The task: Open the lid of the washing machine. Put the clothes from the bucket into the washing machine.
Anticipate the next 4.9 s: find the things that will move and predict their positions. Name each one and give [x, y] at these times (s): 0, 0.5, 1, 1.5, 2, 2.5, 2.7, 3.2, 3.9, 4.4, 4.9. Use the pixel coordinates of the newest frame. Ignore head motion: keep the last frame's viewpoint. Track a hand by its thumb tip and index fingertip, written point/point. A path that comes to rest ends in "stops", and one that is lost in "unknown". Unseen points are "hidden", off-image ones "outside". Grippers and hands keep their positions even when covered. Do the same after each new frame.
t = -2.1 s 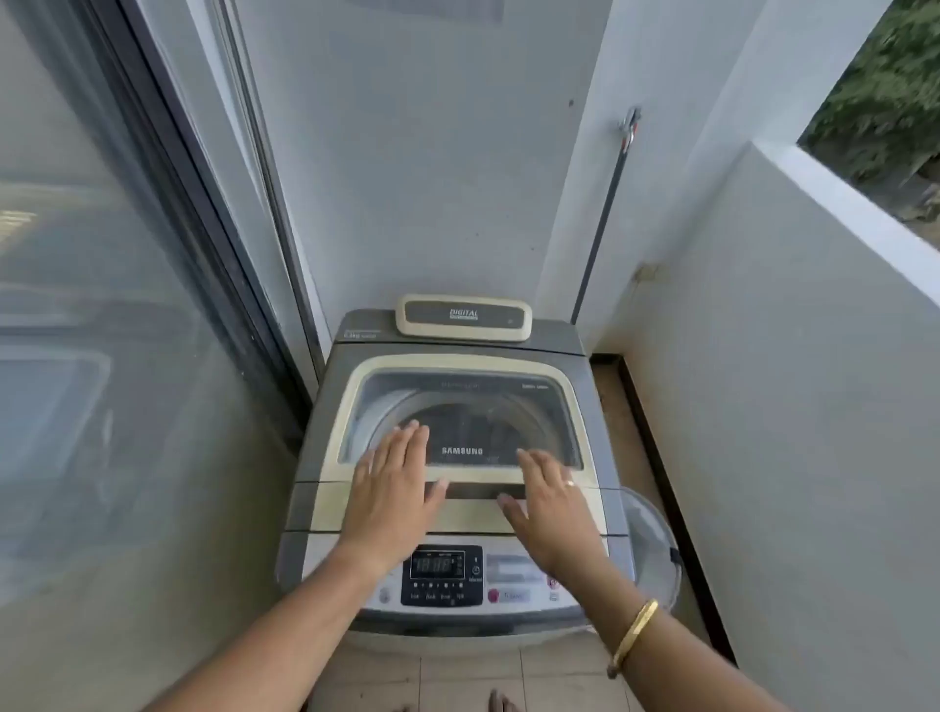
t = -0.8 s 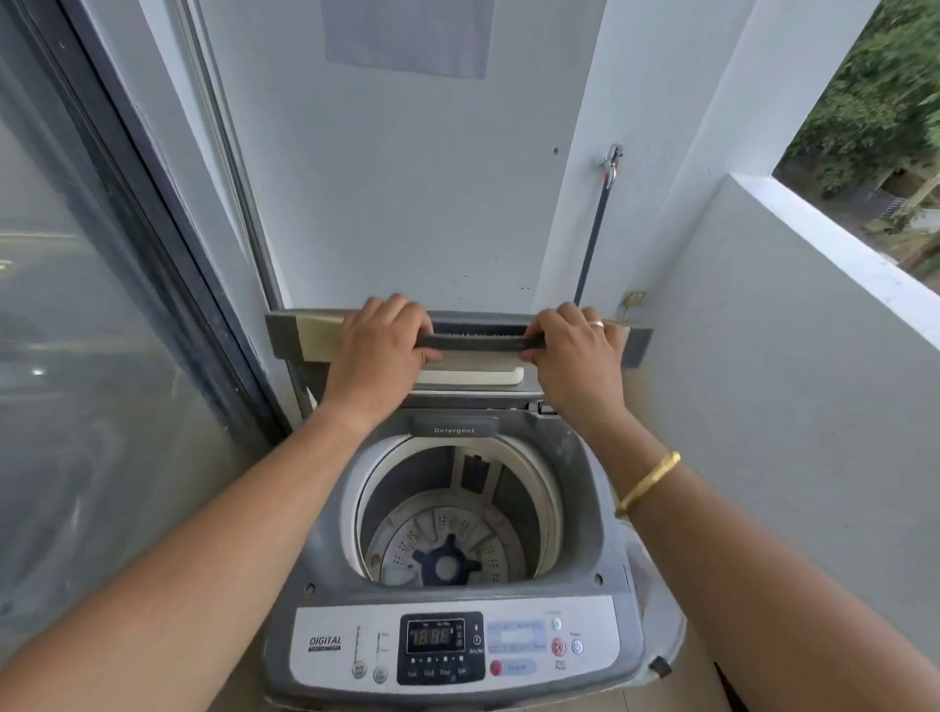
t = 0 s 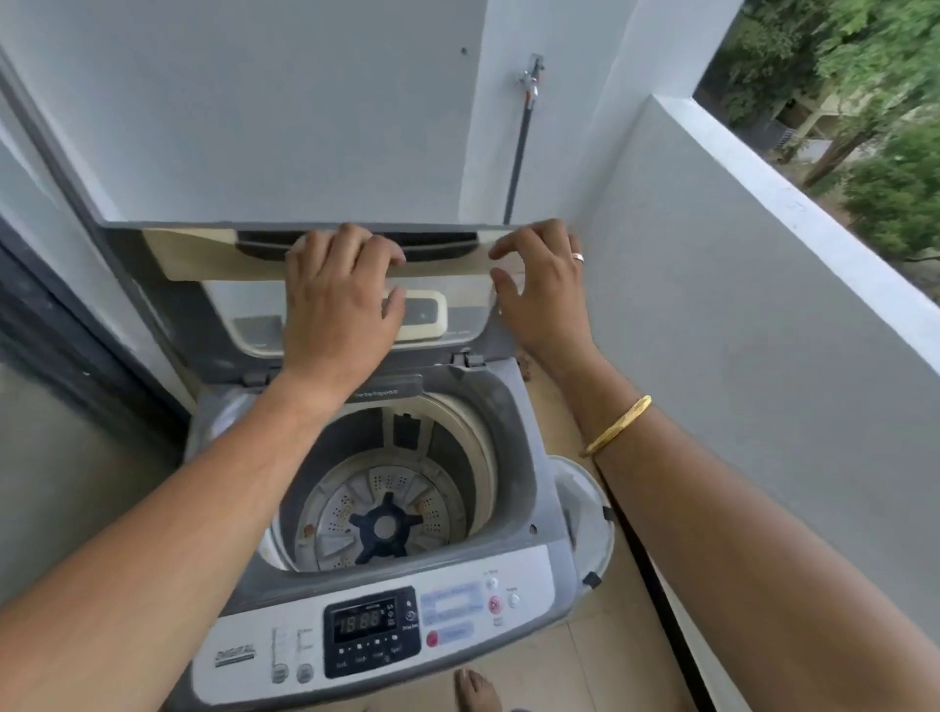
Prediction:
beige satin cloth: hidden [540, 522] [540, 522] [531, 523] [546, 508] [637, 433] [625, 415] [455, 441] [395, 451] [391, 470] [374, 487]
left hand: [397, 287]/[390, 257] [620, 405]/[611, 365] [585, 510]/[568, 499] [533, 558]/[520, 552] [550, 519]/[535, 522] [606, 413]/[641, 428] [585, 376]/[610, 397] [472, 428]/[477, 416] [395, 443]/[411, 444] [373, 492]/[367, 484] [381, 501]/[381, 499]
right hand: [501, 274]/[499, 258] [644, 416]/[635, 393] [610, 507]/[603, 496] [549, 531]/[543, 495] [564, 502]/[557, 503] [693, 420]/[695, 415] [698, 394]/[686, 377] [460, 448]/[463, 375] [388, 485]/[372, 422] [390, 488]/[387, 468] [387, 493]/[386, 475]

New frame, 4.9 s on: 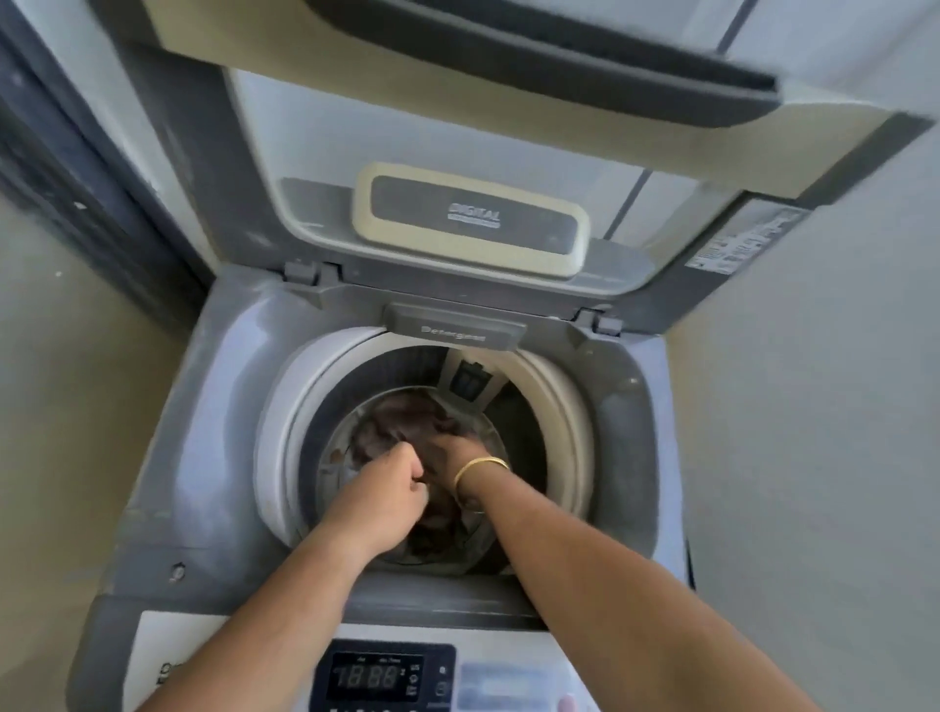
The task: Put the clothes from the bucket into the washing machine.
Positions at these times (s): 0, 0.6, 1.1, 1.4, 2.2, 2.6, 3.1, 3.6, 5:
beige satin cloth: [411, 433] [394, 456] stops
taupe cloth: [583, 552] [583, 552] [583, 552] [583, 552] [559, 521] [578, 529] [873, 499] outside [446, 464]
left hand: [420, 478]/[421, 475] [722, 440]/[728, 403] [764, 475]/[758, 447] [682, 540]/[667, 522] [569, 544]/[557, 519] [591, 527]/[567, 505] [821, 415]/[808, 445] outside/[780, 397] [390, 481]/[394, 490]
right hand: [427, 456]/[429, 431] [743, 475]/[724, 409] [803, 502]/[778, 455] [705, 538]/[687, 508] [564, 558]/[569, 509] [596, 534]/[589, 536] [882, 474]/[880, 480] outside [449, 467]/[454, 426]

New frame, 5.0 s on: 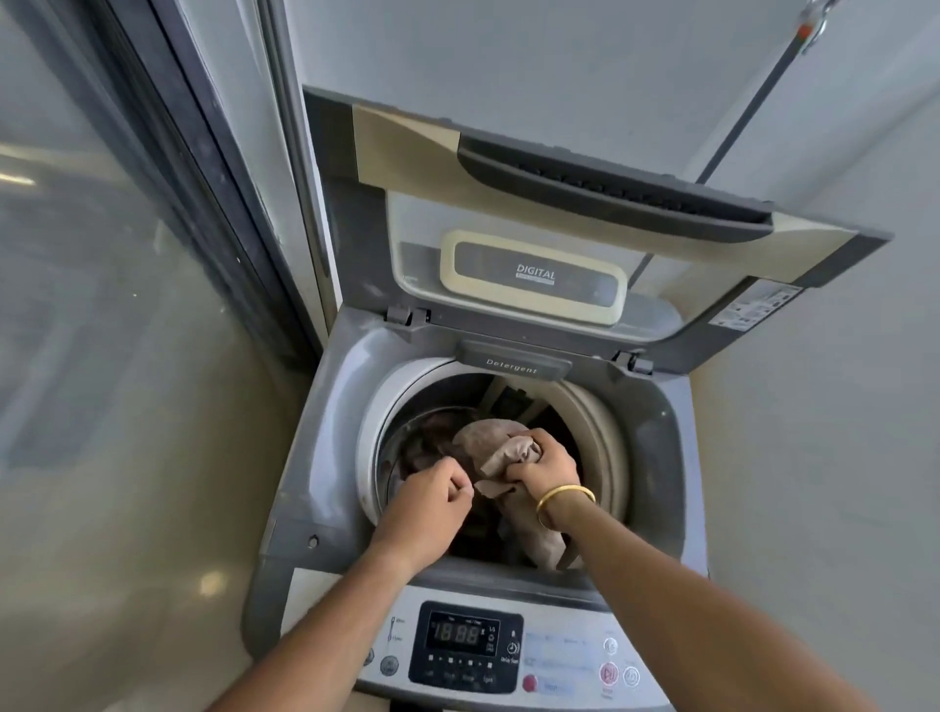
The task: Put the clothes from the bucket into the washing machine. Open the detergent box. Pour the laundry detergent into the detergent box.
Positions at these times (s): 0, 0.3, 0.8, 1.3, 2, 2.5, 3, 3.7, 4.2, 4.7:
taupe cloth: [507, 473] [491, 478] [514, 499] stops
left hand: [469, 482]/[473, 489] [460, 478]/[461, 494] [466, 485]/[469, 498] [477, 375]/[478, 378] [472, 368]/[474, 371] [465, 399]/[471, 400] [512, 410]/[514, 411] outside outside outside
right hand: [508, 476]/[511, 442] [495, 484]/[500, 445] [505, 446]/[511, 434] [544, 355]/[533, 367] [548, 361]/[547, 374] [543, 395]/[542, 405] [590, 423]/[583, 420] outside unknown

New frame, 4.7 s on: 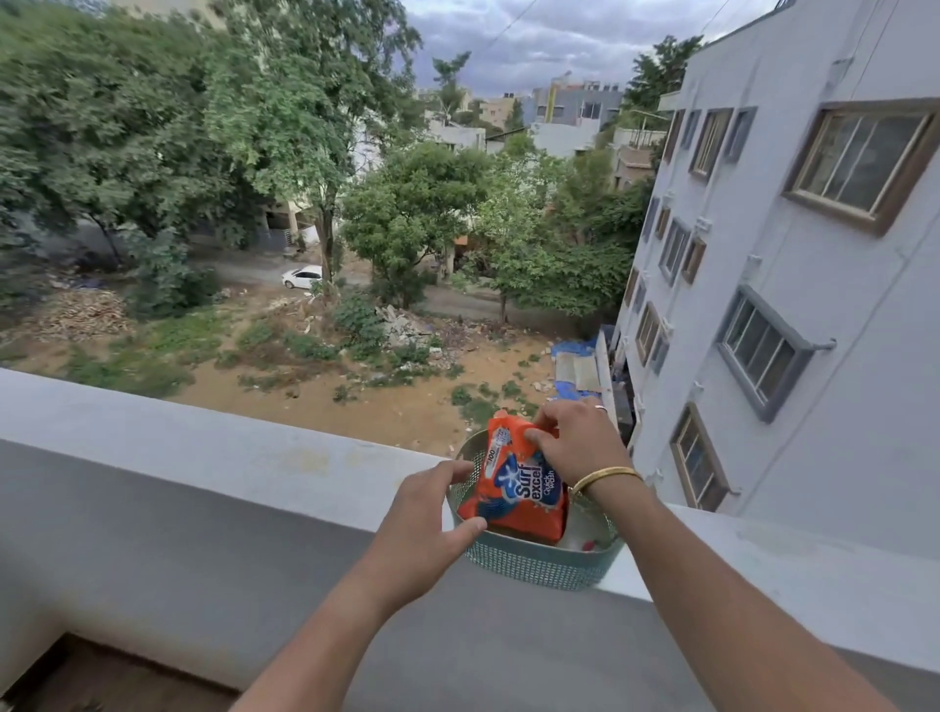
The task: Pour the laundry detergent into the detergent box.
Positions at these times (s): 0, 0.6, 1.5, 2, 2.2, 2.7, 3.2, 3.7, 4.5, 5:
orange detergent packet: [519, 482] [473, 415] hidden hidden hidden hidden hidden hidden hidden hidden
left hand: [482, 513]/[472, 462] [435, 472]/[409, 427] unknown
right hand: [524, 429]/[534, 433] [492, 367]/[490, 368] unknown

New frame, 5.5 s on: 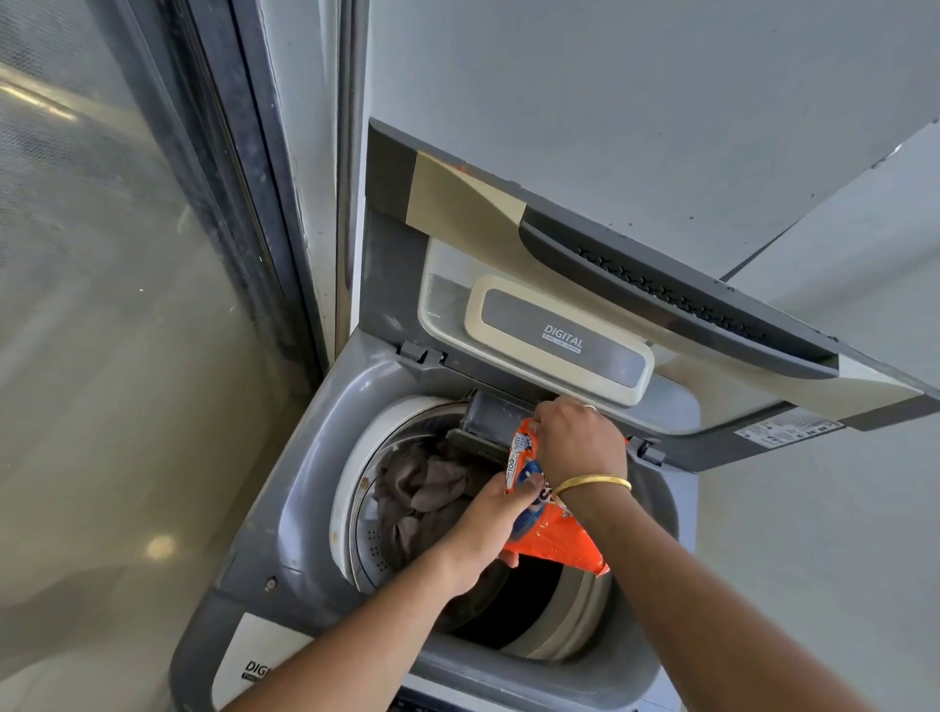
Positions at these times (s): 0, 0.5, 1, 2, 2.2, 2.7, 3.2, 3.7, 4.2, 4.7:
orange detergent packet: [549, 506] [546, 507] [539, 500] [533, 511] [537, 512] outside hidden hidden hidden hidden
left hand: [543, 473]/[545, 485] [535, 473]/[536, 486] [522, 467]/[522, 485] [518, 471]/[522, 484] [526, 482]/[533, 478] [922, 636]/[905, 599] unknown
right hand: [541, 420]/[544, 423] [533, 419]/[539, 429] [532, 420]/[538, 430] [540, 426]/[540, 439] [564, 436]/[557, 448] outside unknown

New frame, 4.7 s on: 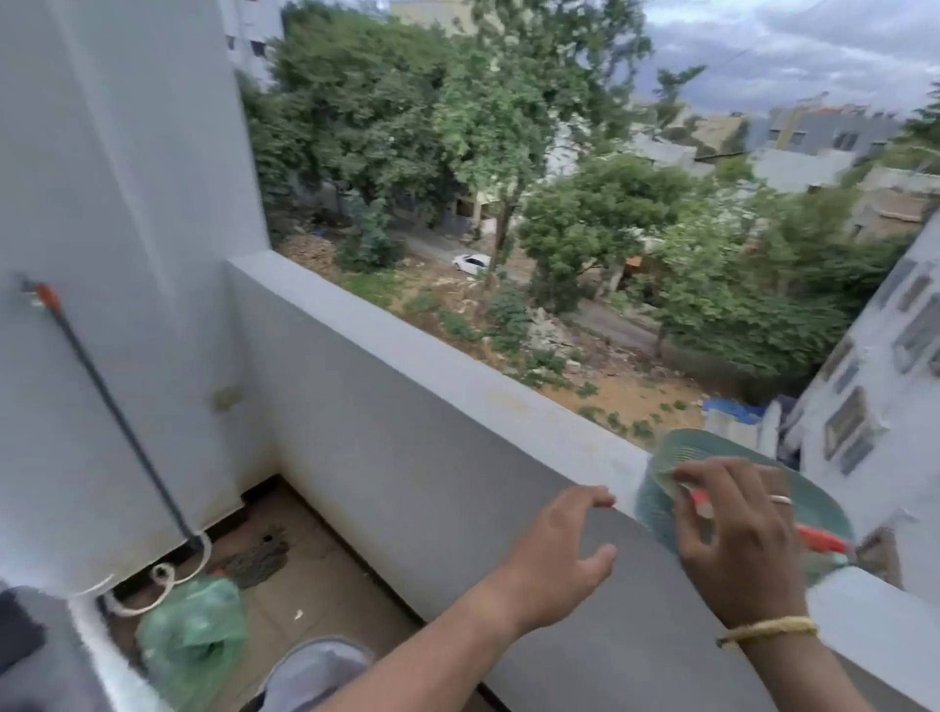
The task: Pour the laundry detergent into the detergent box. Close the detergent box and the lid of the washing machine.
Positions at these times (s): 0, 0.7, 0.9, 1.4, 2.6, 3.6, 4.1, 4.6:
left hand: [612, 544]/[612, 498] outside outside outside outside outside outside outside
right hand: [692, 499]/[684, 485] outside outside outside outside outside outside outside

